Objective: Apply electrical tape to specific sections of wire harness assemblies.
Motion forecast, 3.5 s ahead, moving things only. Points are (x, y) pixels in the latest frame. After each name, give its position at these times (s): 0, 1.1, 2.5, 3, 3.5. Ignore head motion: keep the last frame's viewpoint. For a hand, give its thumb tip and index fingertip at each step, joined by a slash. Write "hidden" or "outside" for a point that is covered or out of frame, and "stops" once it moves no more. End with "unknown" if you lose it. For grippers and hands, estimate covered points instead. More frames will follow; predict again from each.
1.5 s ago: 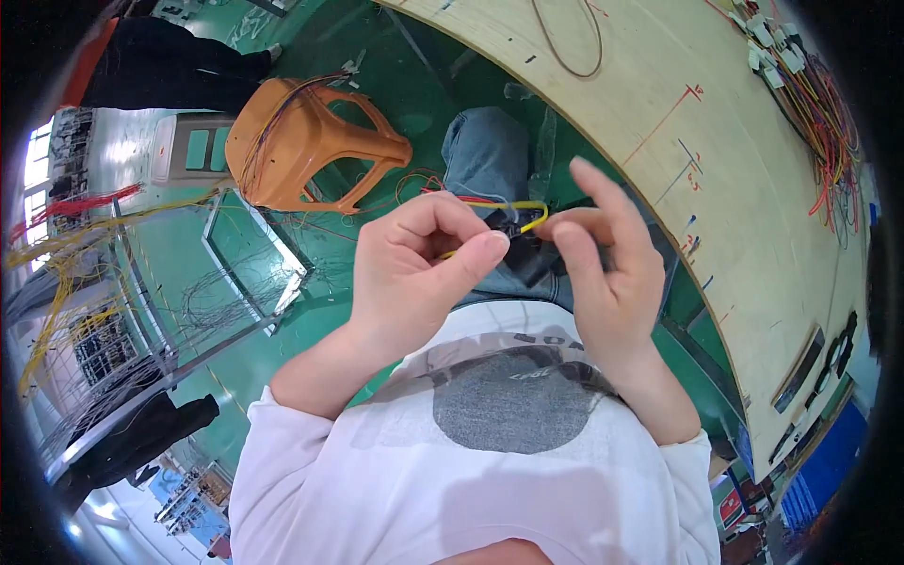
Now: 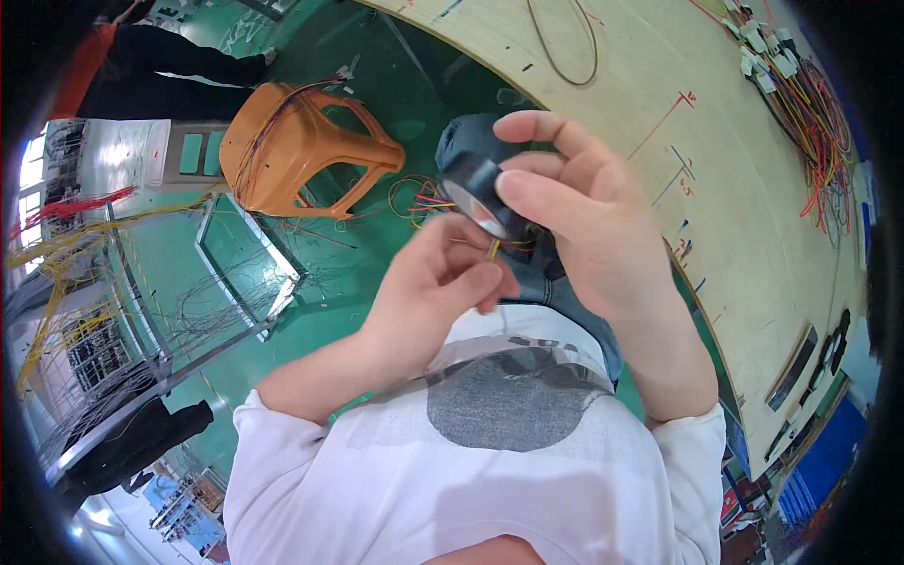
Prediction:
black electrical tape roll: (484, 198) hidden (739, 177) stops
multicolored wire harness with white connectors: (473, 240) (483, 265) (496, 228) (475, 156) (401, 26)
left hand: (498, 272)/(498, 247) (496, 334)/(501, 324) (481, 151)/(487, 161) (449, 158)/(502, 138) (349, 64)/(384, 28)
right hand: (512, 173)/(507, 140) (526, 354)/(532, 347) (487, 219)/(487, 228) (451, 218)/(459, 219) (393, 81)/(398, 68)

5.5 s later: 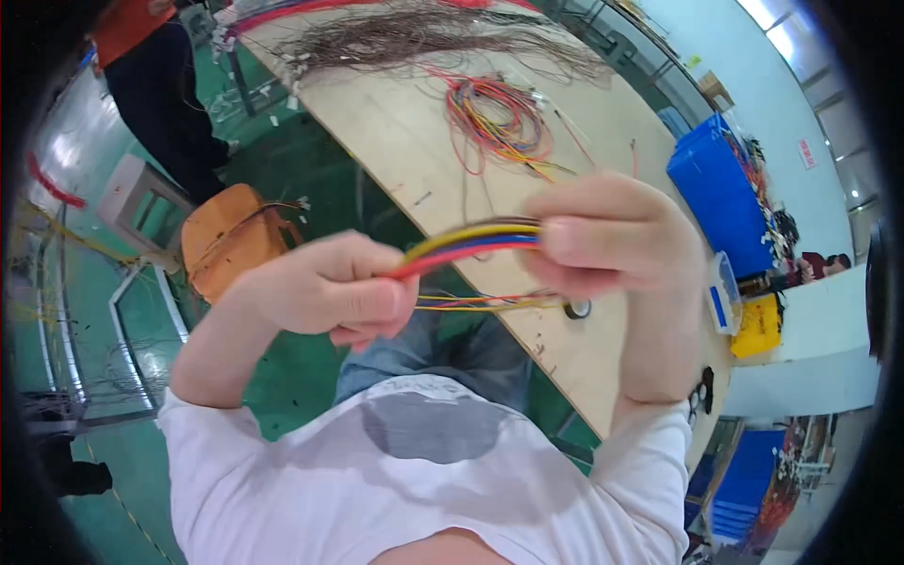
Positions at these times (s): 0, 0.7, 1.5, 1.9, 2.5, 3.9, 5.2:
multicolored wire harness with white connectors: (466, 243) (327, 191) (408, 315) (360, 321) (204, 273) (195, 269) (253, 258)
left hand: (410, 304)/(387, 331) (197, 178)/(209, 197) (397, 334)/(392, 354) (324, 321)/(323, 343) (155, 248)/(161, 269) (165, 234)/(183, 242) (233, 233)/(253, 247)
right hand: (546, 237)/(565, 292) (462, 306)/(469, 325) (432, 337)/(453, 352) (477, 349)/(491, 349) (540, 307)/(543, 320) (475, 286)/(484, 300) (357, 305)/(366, 311)

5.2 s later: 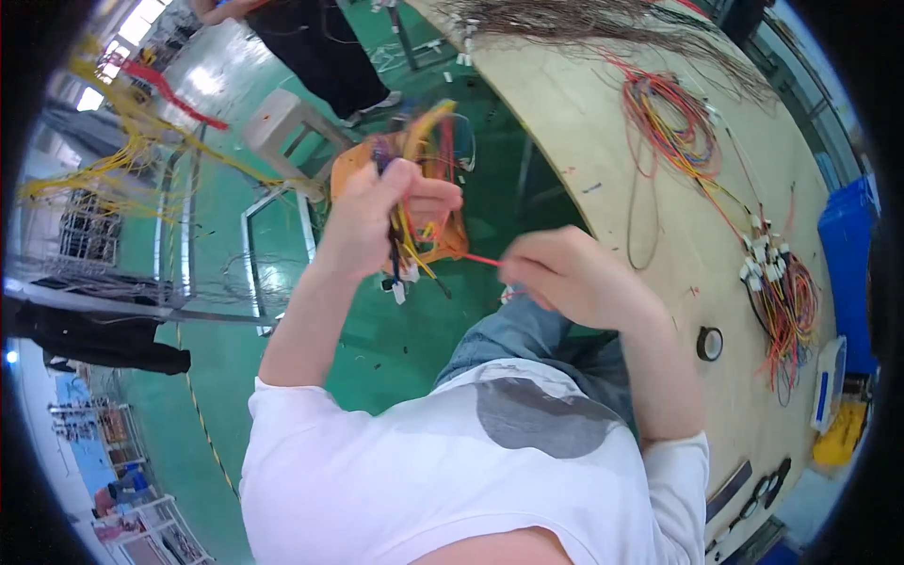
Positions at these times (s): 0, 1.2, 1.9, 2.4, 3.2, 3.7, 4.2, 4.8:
multicolored wire harness with white connectors: (421, 191) (572, 202) (593, 195) (591, 209) (577, 212) (603, 254) (613, 267) (614, 283)
left hand: (404, 161)/(423, 180) (567, 187)/(557, 195) (595, 206)/(595, 194) (595, 246)/(603, 207) (603, 260)/(605, 240) (636, 300)/(620, 276) (640, 273)/(621, 270) (652, 317)/(664, 329)
right hand: (516, 270)/(521, 279) (567, 236)/(568, 219) (595, 289)/(609, 277) (615, 264)/(620, 263) (622, 263)/(631, 256) (659, 305)/(666, 309) (722, 253)/(707, 261) (800, 236)/(799, 269)

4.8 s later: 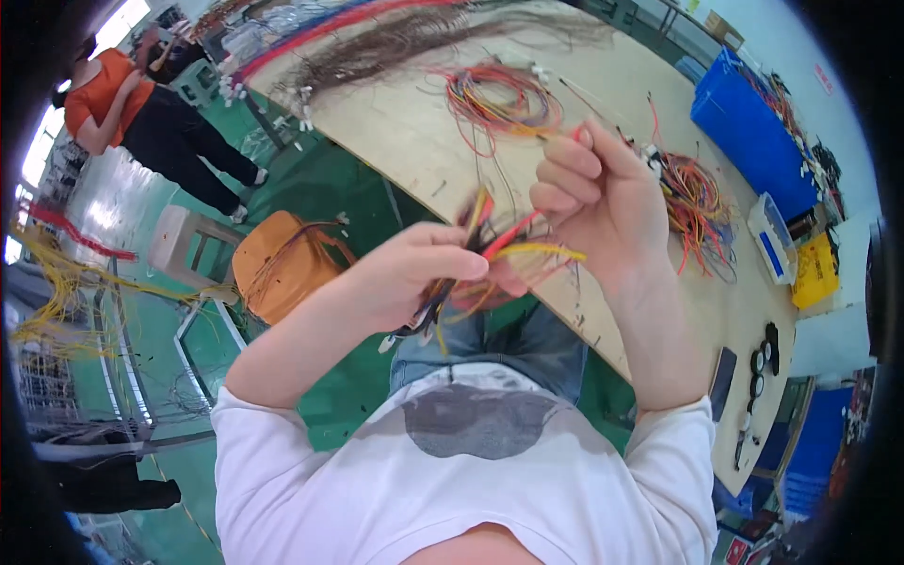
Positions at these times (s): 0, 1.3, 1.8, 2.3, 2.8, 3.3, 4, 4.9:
multicolored wire harness with white connectors: (477, 261) (664, 200) (672, 182) stops
multicolored wire harness with white connectors: (280, 249) (280, 249) (280, 249) (295, 249) (434, 313) (483, 325) (443, 298) (451, 301)
left hand: (484, 266)/(510, 271) (644, 243)/(656, 220) (320, 257)/(310, 230) (301, 262)/(298, 269) (447, 359)/(450, 378) (488, 356)/(491, 367) (442, 325)/(460, 331) (456, 332)/(461, 326)
right hand: (595, 118)/(601, 143) (612, 334)/(610, 328) (562, 303)/(559, 299) (526, 294)/(523, 292) (532, 273)/(519, 266) (537, 306)/(540, 284) (510, 326)/(521, 310) (511, 308)/(517, 298)

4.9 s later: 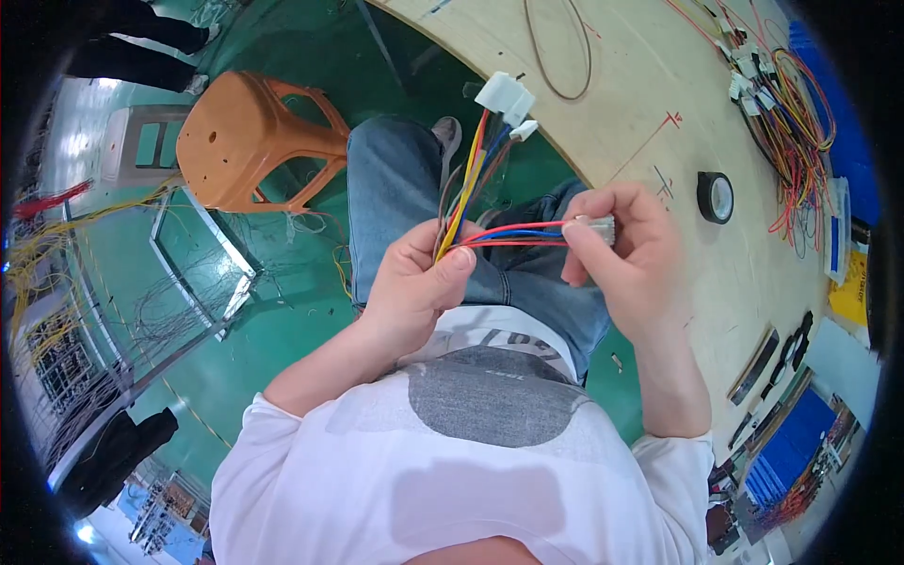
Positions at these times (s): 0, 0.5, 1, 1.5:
black electrical tape roll: (715, 196) (715, 196) (715, 196) (714, 221)
multicolored wire harness with white connectors: (466, 237) (487, 268) (670, 188) (729, 171)
left hand: (468, 255)/(477, 238) (452, 186)/(455, 193) (569, 185)/(576, 182) (660, 202)/(666, 192)
right hand: (571, 229)/(583, 211) (697, 216)/(715, 203) (669, 190)/(687, 170) (700, 267)/(719, 246)

